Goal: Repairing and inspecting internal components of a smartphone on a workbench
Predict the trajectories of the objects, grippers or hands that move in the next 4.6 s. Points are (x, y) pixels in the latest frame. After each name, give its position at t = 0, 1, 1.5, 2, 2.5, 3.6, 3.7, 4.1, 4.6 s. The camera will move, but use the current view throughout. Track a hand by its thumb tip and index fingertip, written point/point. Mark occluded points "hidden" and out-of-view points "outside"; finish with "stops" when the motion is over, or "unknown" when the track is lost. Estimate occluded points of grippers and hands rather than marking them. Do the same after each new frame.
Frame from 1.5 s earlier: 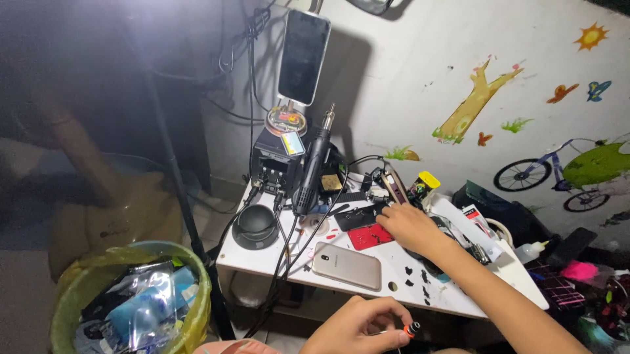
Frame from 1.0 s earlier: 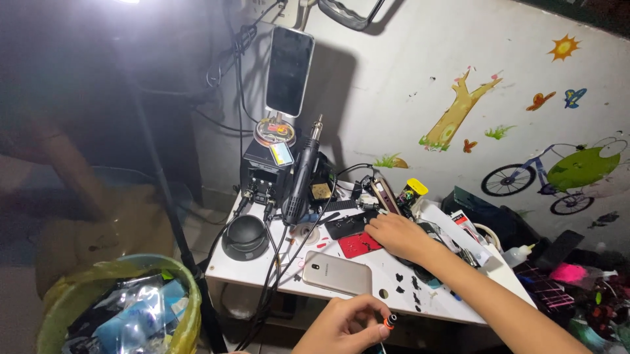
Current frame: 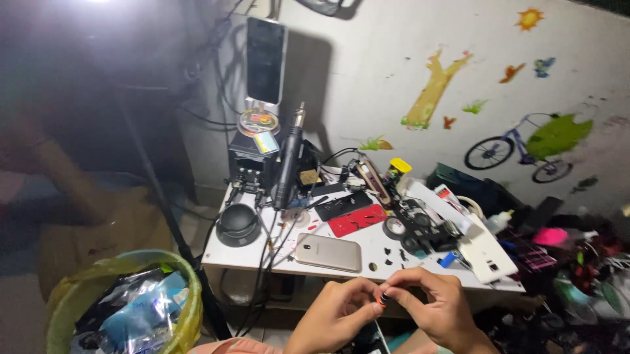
opened white smartphone with exposed circuit board: (372, 340) outside (378, 332) (355, 286) (334, 266) (370, 305) (366, 304) (366, 303) (361, 309)
orange and black screwdriver: (382, 299) (378, 298) (376, 296) (391, 248) (399, 244) (415, 241) (408, 247) (399, 253) (392, 259)
left hand: (383, 307)/(382, 306) (380, 302)/(377, 301) (358, 275)/(360, 286) (301, 254)/(312, 254) (325, 273)/(309, 252) (366, 290)/(359, 262) (361, 290)/(355, 264) (354, 290)/(352, 273) (355, 295)/(347, 279)
right hand: (390, 293)/(390, 285) (395, 316)/(395, 286) (390, 323)/(383, 306) (410, 263)/(394, 252) (406, 260)/(396, 249) (410, 254)/(389, 238) (398, 262)/(378, 251) (388, 266)/(392, 279) (390, 276)/(390, 289)

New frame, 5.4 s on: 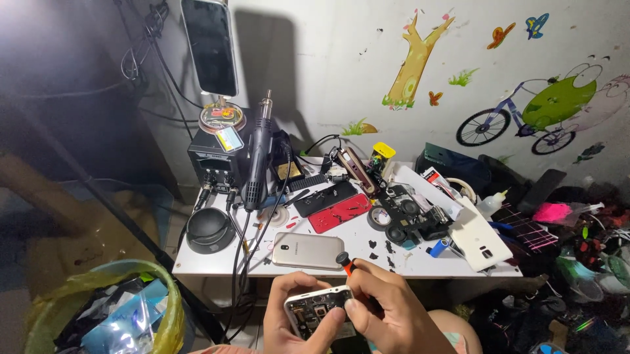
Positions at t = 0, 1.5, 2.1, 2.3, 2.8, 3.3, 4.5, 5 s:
opened white smartphone with exposed circuit board: (323, 323) (332, 319) (336, 318) (337, 321) (344, 327) (340, 323) (347, 318) (349, 321)
orange and black screwdriver: (353, 276) (388, 257) (428, 279) (412, 276) (382, 273) (373, 274) (402, 285) (397, 278)
left hand: (342, 309)/(315, 286) (326, 298)/(309, 252) (329, 295)/(314, 252) (331, 298)/(316, 256) (334, 319)/(317, 258) (333, 314)/(312, 258) (333, 303)/(317, 252) (336, 307)/(319, 254)
right hand: (348, 301)/(362, 310) (391, 275)/(369, 256) (421, 290)/(417, 271) (396, 291)/(372, 264) (372, 302)/(347, 269) (364, 297)/(349, 286) (377, 296)/(399, 270) (375, 287)/(390, 270)

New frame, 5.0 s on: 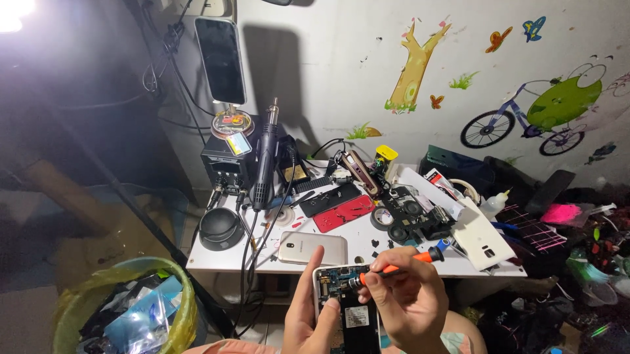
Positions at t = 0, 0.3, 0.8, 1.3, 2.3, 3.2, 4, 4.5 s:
opened white smartphone with exposed circuit board: (348, 312) (349, 313) (349, 317) (349, 316) (351, 316) (356, 316) outside (361, 353)
orange and black screwdriver: (392, 269) (391, 268) (397, 277) (401, 278) (411, 285) (454, 265) (412, 291) (393, 279)
left hand: (335, 298)/(321, 249) (338, 298)/(323, 249) (331, 284)/(338, 260) (330, 288)/(335, 258) (337, 294)/(341, 259) (335, 289)/(345, 256) (343, 324)/(365, 304) (315, 348)/(358, 309)
right hand: (371, 278)/(385, 262) (377, 270)/(391, 257) (395, 276)/(412, 259) (396, 283)/(415, 264) (404, 289)/(422, 274) (444, 270)/(436, 272) (401, 312)/(374, 297) (377, 291)/(360, 271)

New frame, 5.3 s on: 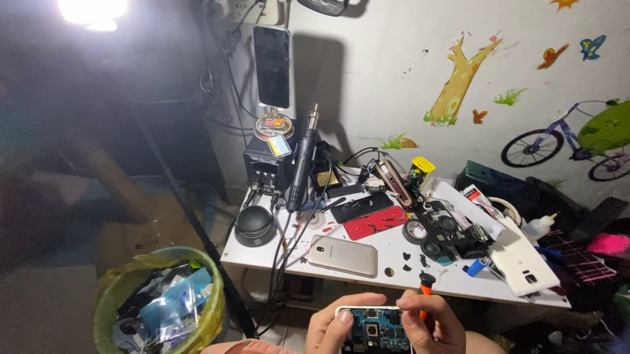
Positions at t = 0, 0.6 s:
orange and black screwdriver: (424, 300) (413, 290)
left hand: (351, 309)/(383, 302) (356, 309)/(379, 289)
right hand: (405, 313)/(402, 307) (403, 315)/(389, 297)

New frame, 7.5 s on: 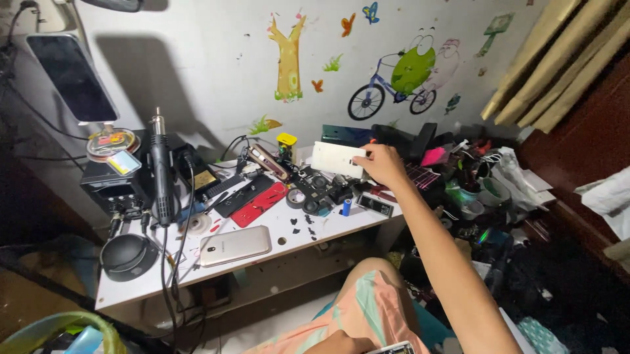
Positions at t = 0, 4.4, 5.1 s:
opened white smartphone with exposed circuit board: (392, 349) hidden (224, 218)
orange and black screwdriver: (371, 148) (364, 230) (309, 223)
white phone back cover: (338, 159) (320, 163) (320, 163)
black and silver Samsung battery: (375, 205) (343, 221) (255, 212)
right hand: (355, 157)/(362, 151) (354, 243)/(365, 258) (270, 220)/(284, 237)

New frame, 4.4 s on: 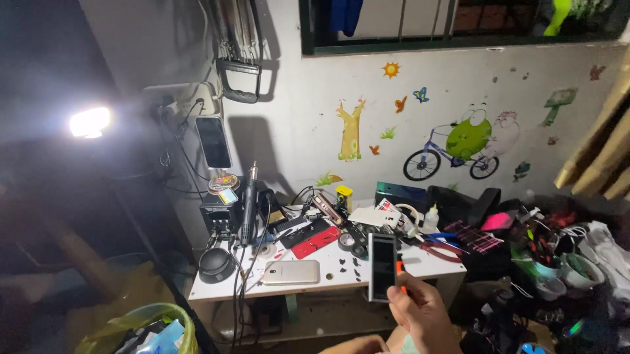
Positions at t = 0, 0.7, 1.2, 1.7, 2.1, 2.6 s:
orange and black screwdriver: (402, 277) (354, 265) (325, 257) stops
black and silver Samsung battery: (383, 266) (310, 249) (294, 261) stops
right hand: (391, 288)/(401, 305) (321, 256)/(331, 273) (308, 269)/(318, 278) (296, 292)/(299, 253) (297, 285)/(300, 253) (303, 284)/(300, 253)

